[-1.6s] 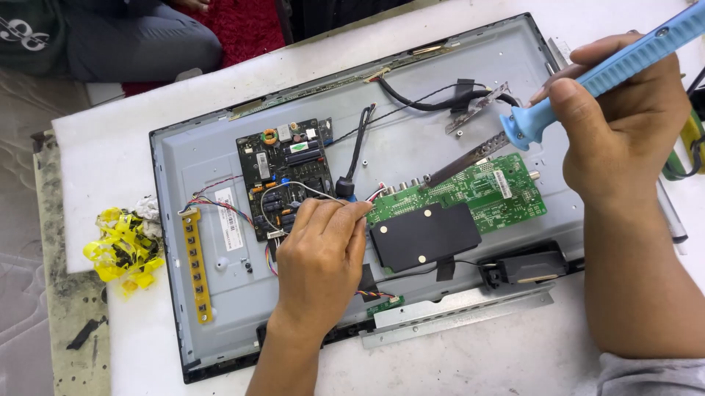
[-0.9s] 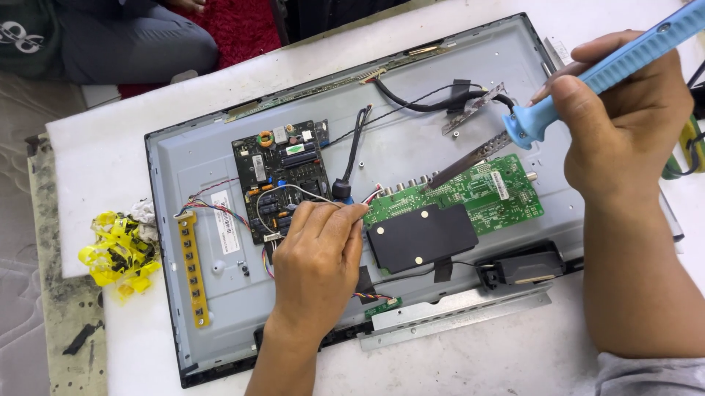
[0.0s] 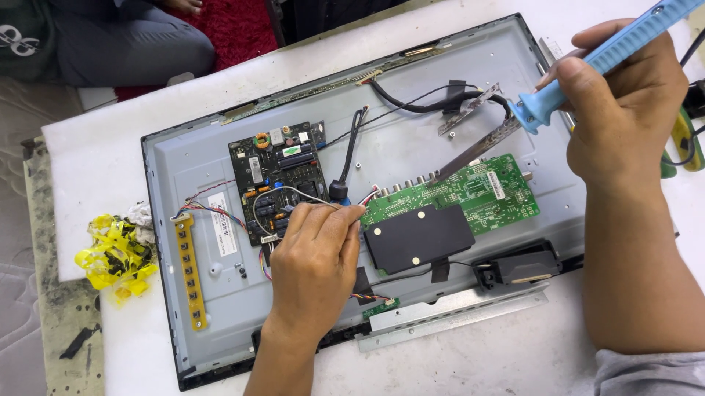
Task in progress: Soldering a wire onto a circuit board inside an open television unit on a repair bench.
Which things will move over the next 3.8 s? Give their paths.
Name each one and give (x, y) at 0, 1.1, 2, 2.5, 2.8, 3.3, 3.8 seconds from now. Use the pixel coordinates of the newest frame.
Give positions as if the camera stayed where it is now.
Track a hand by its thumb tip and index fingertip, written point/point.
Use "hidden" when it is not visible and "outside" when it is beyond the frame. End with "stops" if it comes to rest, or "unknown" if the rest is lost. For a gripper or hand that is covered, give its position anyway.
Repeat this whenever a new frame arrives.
blue soldering iron: (571, 85) (587, 78) (549, 98) (540, 98) (530, 107) (527, 113) (510, 100)
right hand: (566, 58)/(582, 43) (591, 48)/(610, 32) (543, 70)/(560, 56) (537, 76)/(550, 59) (527, 89)/(544, 71) (521, 95)/(542, 77) (499, 78)/(519, 77)

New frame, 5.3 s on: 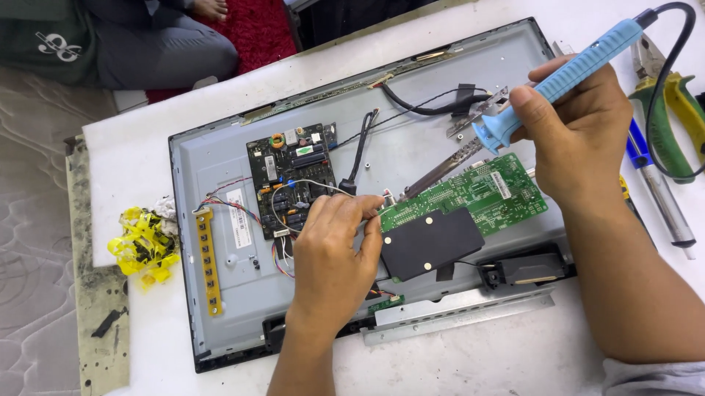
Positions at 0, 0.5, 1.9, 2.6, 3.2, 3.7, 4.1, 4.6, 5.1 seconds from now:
blue soldering iron: (524, 109) (521, 115) (524, 118) (520, 121) (519, 120) (505, 116) (505, 118) (512, 117) (502, 127)
left hand: (371, 216)/(379, 204) (376, 215)/(383, 204) (375, 212)/(385, 202) (376, 217)/(387, 207) (376, 218)/(388, 208) (374, 221)/(385, 208) (374, 223)/(385, 208) (368, 222)/(377, 210) (359, 223)/(370, 209)
right hand: (516, 89)/(536, 80) (508, 98)/(530, 85) (515, 100)/(538, 86) (508, 103)/(533, 89) (509, 104)/(533, 88) (495, 92)/(515, 88) (498, 97)/(517, 81) (507, 97)/(526, 84) (492, 111)/(512, 96)

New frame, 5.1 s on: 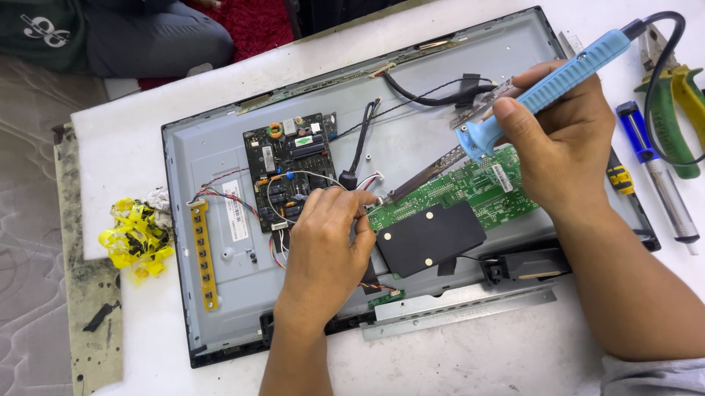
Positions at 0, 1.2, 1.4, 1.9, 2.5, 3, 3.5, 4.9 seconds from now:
blue soldering iron: (509, 118) (511, 117) (511, 118) (512, 116) (512, 117) (514, 122) (529, 153) (521, 145)
right hand: (499, 100)/(520, 85) (501, 103)/(523, 86) (501, 101)/(522, 85) (502, 99)/(525, 86) (502, 100)/(525, 86) (501, 109)/(526, 90) (503, 157)/(534, 119) (499, 141)/(530, 113)

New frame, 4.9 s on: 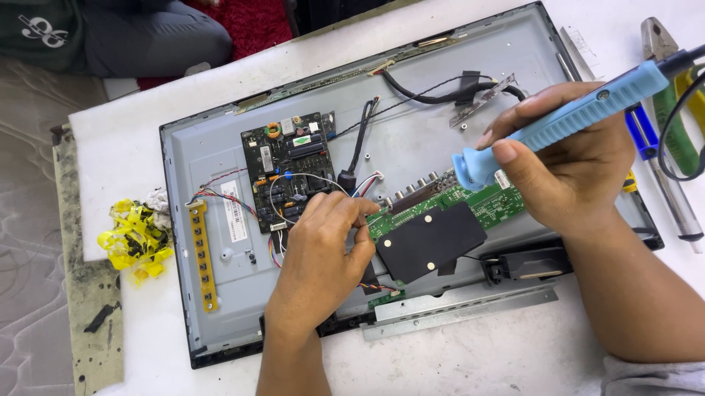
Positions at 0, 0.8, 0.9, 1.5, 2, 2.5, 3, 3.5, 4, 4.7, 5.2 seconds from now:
blue soldering iron: (522, 144) (518, 151) (518, 151) (556, 128) (569, 123) (575, 123) (565, 127) (568, 124) (572, 123) (567, 125) (566, 127)
green circuit board with black plate: (456, 209) (454, 212) (454, 211) (470, 210) stops
thin white wire: (295, 174) (291, 177) (291, 176) (300, 170) (306, 172) stops
left hand: (357, 230)/(375, 215) (353, 234)/(371, 217) (352, 231)/(370, 216) (372, 212)/(382, 202) (390, 210)/(400, 197) (393, 206)/(403, 192) (391, 206)/(405, 193) (391, 207)/(403, 198) stops
right hand: (500, 140)/(531, 112) (494, 151)/(524, 118) (494, 153)/(524, 119) (527, 120)/(563, 95) (536, 117)/(581, 88) (542, 116)/(586, 89) (530, 126)/(574, 95) (534, 121)/(578, 92) (537, 118)/(581, 91) (533, 123)/(576, 92) (533, 126)/(575, 96)

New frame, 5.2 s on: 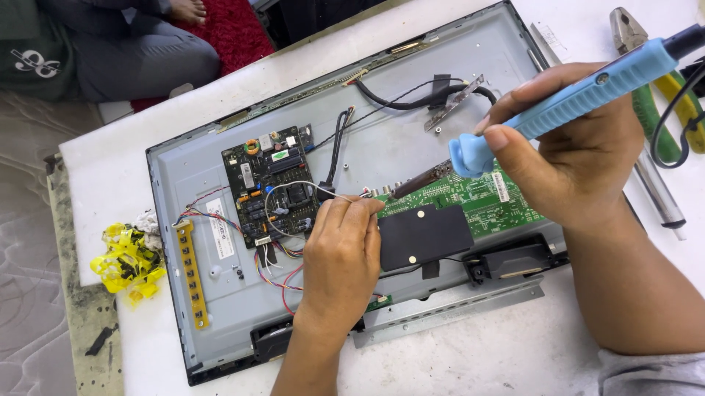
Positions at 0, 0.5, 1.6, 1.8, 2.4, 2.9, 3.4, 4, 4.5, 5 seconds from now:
blue soldering iron: (521, 128) (524, 111) (543, 106) (535, 109) (545, 105) (544, 106) (536, 107) (546, 106) (538, 110) (546, 107)
left hand: (368, 215)/(379, 207) (364, 210)/(375, 200) (379, 210)/(393, 200) (381, 212)/(394, 201) (384, 209)/(395, 201) (380, 205)/(390, 196) (380, 206)/(392, 197) (381, 204)/(392, 196) (383, 210)/(394, 198) (379, 205)/(389, 195)
right hand: (490, 128)/(526, 97) (494, 107)/(531, 77) (509, 98)/(549, 70) (501, 105)/(541, 72) (511, 97)/(552, 69) (509, 98)/(551, 68) (501, 103)/(543, 71) (512, 99)/(553, 70) (502, 106)/(545, 73) (510, 103)/(553, 72)

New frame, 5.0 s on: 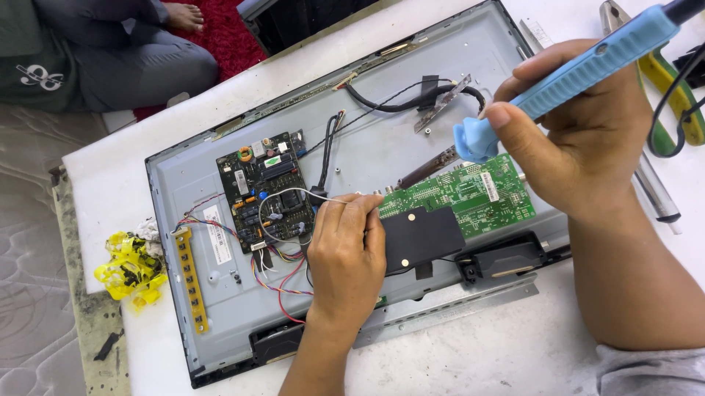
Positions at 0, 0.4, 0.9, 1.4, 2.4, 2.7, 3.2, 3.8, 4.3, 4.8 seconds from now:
blue soldering iron: (524, 108) (538, 104) (534, 108) (537, 108) (535, 109) (534, 111) (536, 108) (527, 112) (531, 112) (551, 103)
thin white wire: (283, 191) (295, 188) (297, 186) (297, 186) (301, 184) (302, 185) (296, 185) (299, 183) (294, 183) (307, 182)
left hand: (368, 208)/(377, 198) (382, 208)/(392, 204) (384, 212)/(395, 208) (384, 210)/(394, 203) (387, 211)/(398, 203) (390, 213)/(400, 204) (383, 211)/(393, 200) (385, 211)/(396, 199) (378, 213)/(391, 198) (393, 205)/(405, 195)
right hand: (489, 105)/(529, 74) (504, 97)/(545, 69) (495, 103)/(534, 73) (500, 102)/(542, 73) (496, 108)/(536, 77) (493, 110)/(534, 78) (495, 107)/(537, 79) (488, 113)/(529, 81) (491, 112)/(529, 80) (510, 100)/(553, 68)

